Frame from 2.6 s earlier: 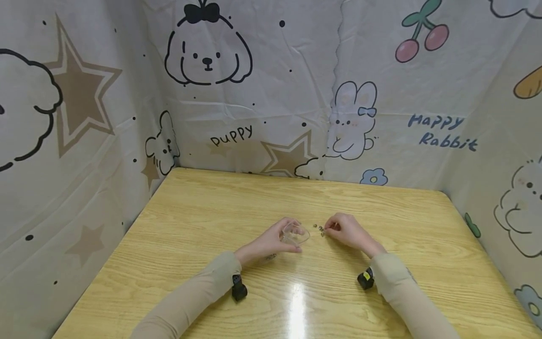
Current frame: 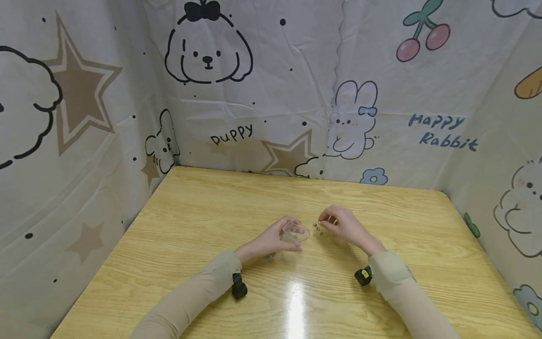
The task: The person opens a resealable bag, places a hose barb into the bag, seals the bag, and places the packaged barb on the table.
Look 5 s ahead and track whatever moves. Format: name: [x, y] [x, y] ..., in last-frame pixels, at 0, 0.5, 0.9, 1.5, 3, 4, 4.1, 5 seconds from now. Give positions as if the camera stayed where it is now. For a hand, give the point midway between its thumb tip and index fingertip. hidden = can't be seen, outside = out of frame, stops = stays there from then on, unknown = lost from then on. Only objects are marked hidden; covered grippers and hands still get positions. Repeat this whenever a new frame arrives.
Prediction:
right hand: [318, 221] [298, 225] [310, 221] [320, 232] [305, 221] [317, 225] [317, 225] [314, 220]

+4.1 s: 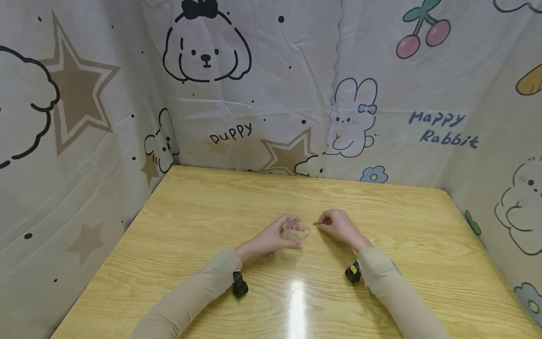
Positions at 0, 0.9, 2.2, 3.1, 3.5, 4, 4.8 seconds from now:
small metal hose barb: [315, 224] [315, 223] [315, 223] [316, 221] [306, 215] [292, 224] hidden
right hand: [317, 224] [314, 219] [315, 220] [313, 220] [305, 213] [294, 222] [298, 219]

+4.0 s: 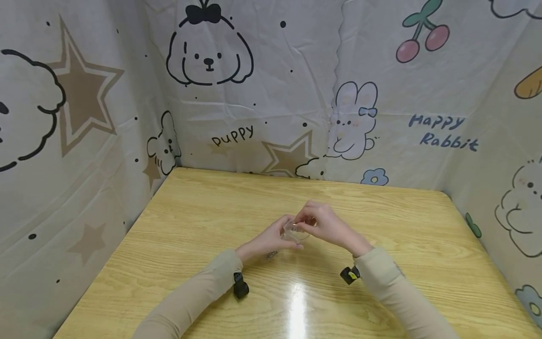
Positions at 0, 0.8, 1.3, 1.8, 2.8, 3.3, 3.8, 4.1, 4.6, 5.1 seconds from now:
clear resealable plastic bag: [290, 237] [290, 237] [290, 236] [289, 235] [289, 235] [289, 233] [290, 231] [290, 230] [291, 227] [295, 227]
left hand: [301, 231] [301, 231] [300, 227] [298, 221] [292, 225] [294, 225] [294, 221] [290, 215] [283, 210] [282, 206]
right hand: [296, 223] [300, 220] [305, 219] [302, 221] [301, 221] [302, 216] [303, 212] [304, 214] [308, 213] [312, 213]

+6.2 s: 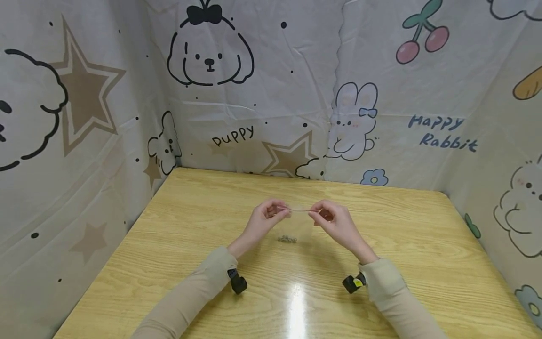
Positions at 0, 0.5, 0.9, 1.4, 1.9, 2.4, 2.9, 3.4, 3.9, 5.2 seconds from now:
left hand: [287, 207] [289, 209] [294, 210] [296, 210] [297, 210] [291, 207] [284, 208] [283, 207] [283, 205] [276, 200]
right hand: [308, 212] [306, 211] [304, 212] [301, 212] [300, 212] [305, 210] [312, 212] [314, 211] [313, 210] [306, 244]

